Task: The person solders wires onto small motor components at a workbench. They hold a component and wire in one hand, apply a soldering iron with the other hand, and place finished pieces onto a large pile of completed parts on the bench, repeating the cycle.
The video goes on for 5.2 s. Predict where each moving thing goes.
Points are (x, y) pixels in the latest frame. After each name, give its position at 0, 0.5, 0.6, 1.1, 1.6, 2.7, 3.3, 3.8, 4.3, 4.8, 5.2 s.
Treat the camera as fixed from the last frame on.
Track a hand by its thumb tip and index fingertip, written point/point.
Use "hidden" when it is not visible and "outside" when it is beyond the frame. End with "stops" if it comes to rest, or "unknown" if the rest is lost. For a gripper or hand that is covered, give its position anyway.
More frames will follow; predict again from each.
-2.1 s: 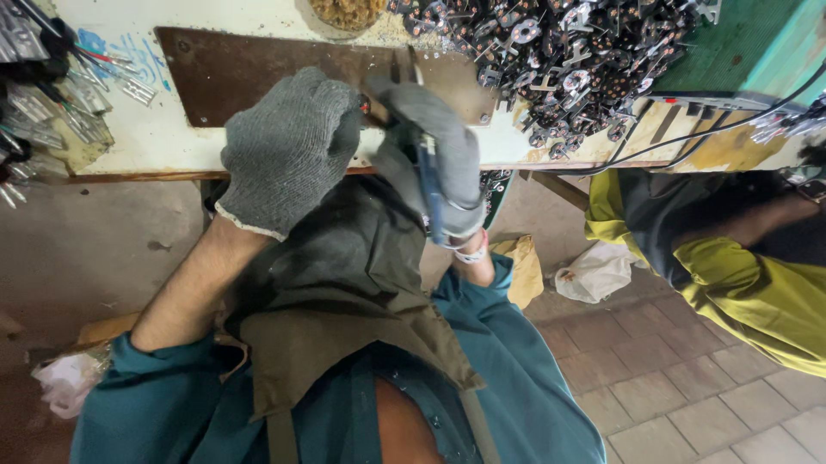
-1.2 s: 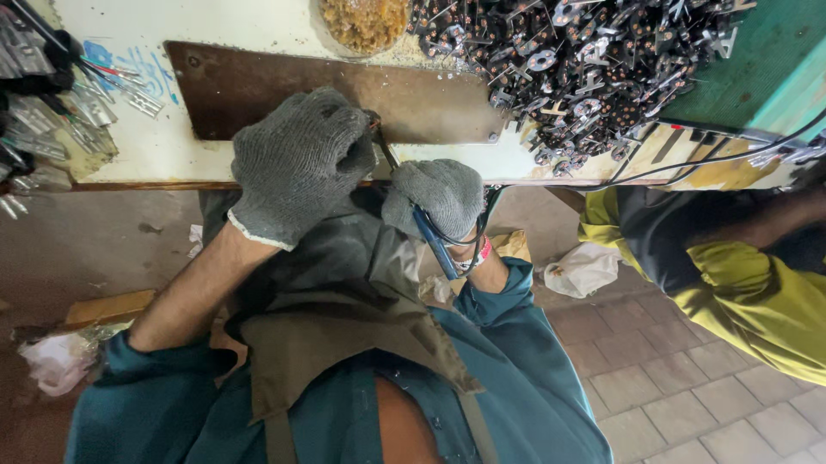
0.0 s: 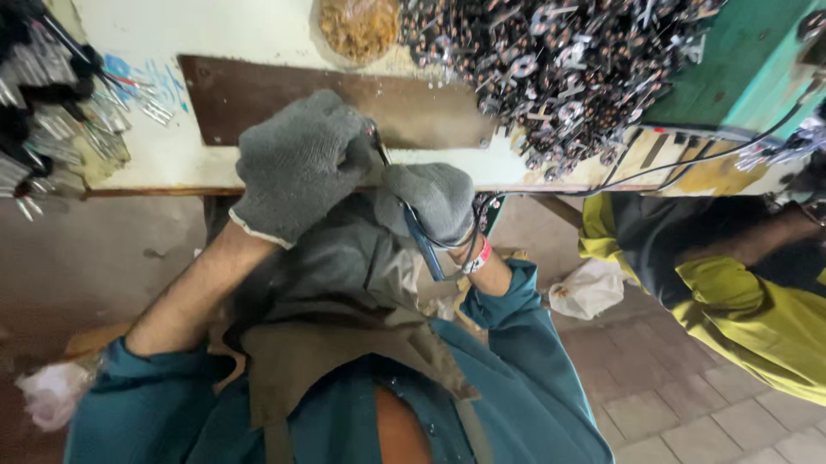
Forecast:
blue-handled soldering iron: (407, 209) (417, 206) (469, 196) (454, 159) (431, 173) (397, 195) (465, 181) (452, 176) (496, 194) (426, 199) (427, 203)
small round black component with metal tab: (369, 126) (370, 128) (369, 129) (371, 126) (342, 128) hidden hidden hidden hidden hidden hidden
small round black component with metal tab: hidden hidden hidden hidden (427, 73) (399, 105) (410, 105) stops
black cable with red and green wires: hidden hidden hidden hidden hidden hidden hidden hidden (384, 197) (331, 174) (333, 190)
left hand: (361, 141)/(356, 135) (365, 143)/(355, 134) (360, 137)/(355, 133) (361, 142)/(361, 133) (328, 138)/(322, 139) (361, 146)/(357, 128) (323, 115)/(310, 100) outside (336, 230)/(342, 201) (331, 180)/(326, 169) (349, 199)/(340, 177)
right hand: (387, 190)/(390, 183) (394, 184)/(397, 173) (428, 182)/(432, 172) (443, 113)/(456, 99) (409, 156)/(417, 135) (378, 170)/(372, 144) (450, 136)/(468, 127) (431, 134)/(441, 124) (447, 153)/(450, 141) (390, 172)/(406, 159) (367, 194)/(415, 153)

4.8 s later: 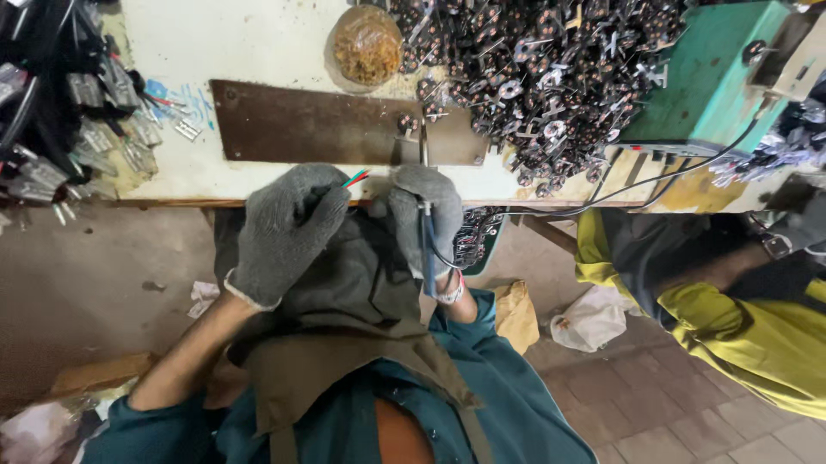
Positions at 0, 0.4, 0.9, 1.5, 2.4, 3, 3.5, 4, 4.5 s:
blue-handled soldering iron: (426, 213) (428, 216) (431, 232) (445, 224) (437, 210) (446, 189) (434, 219) (421, 220) (409, 221)
small round black component with metal tab: (407, 124) (407, 124) (407, 124) (407, 124) (407, 124) (394, 130) (363, 138) stops
black cable with red and green wires: (338, 189) (340, 204) (334, 200) (355, 206) (355, 210) (286, 140) (225, 200) (229, 196) (228, 195)
left hand: (339, 195)/(334, 185) (355, 212)/(347, 192) (353, 202)/(345, 193) (360, 233)/(363, 202) (356, 194)/(356, 191) (317, 111)/(309, 114) (353, 158)/(346, 152) (354, 166)/(348, 142) (357, 153)/(353, 136)
right hand: (392, 189)/(407, 176) (371, 209)/(415, 170) (379, 210)/(415, 190) (380, 208)/(433, 179) (387, 189)/(424, 167) (402, 156)/(430, 140) (403, 191)/(407, 175) (398, 205)/(403, 187) (385, 205)/(395, 184)

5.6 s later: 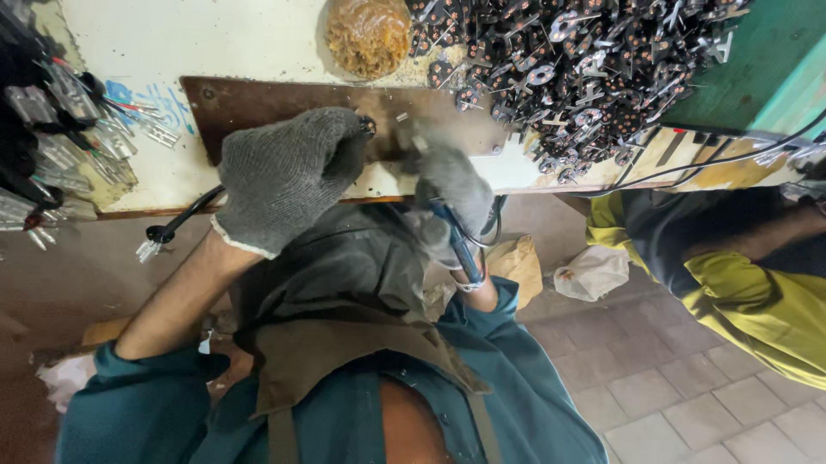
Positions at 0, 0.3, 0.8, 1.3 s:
blue-handled soldering iron: (443, 213) (429, 211) (416, 212) (432, 209)
right hand: (401, 186)/(421, 169) (406, 196)/(408, 178) (388, 193)/(398, 177) (398, 191)/(406, 173)

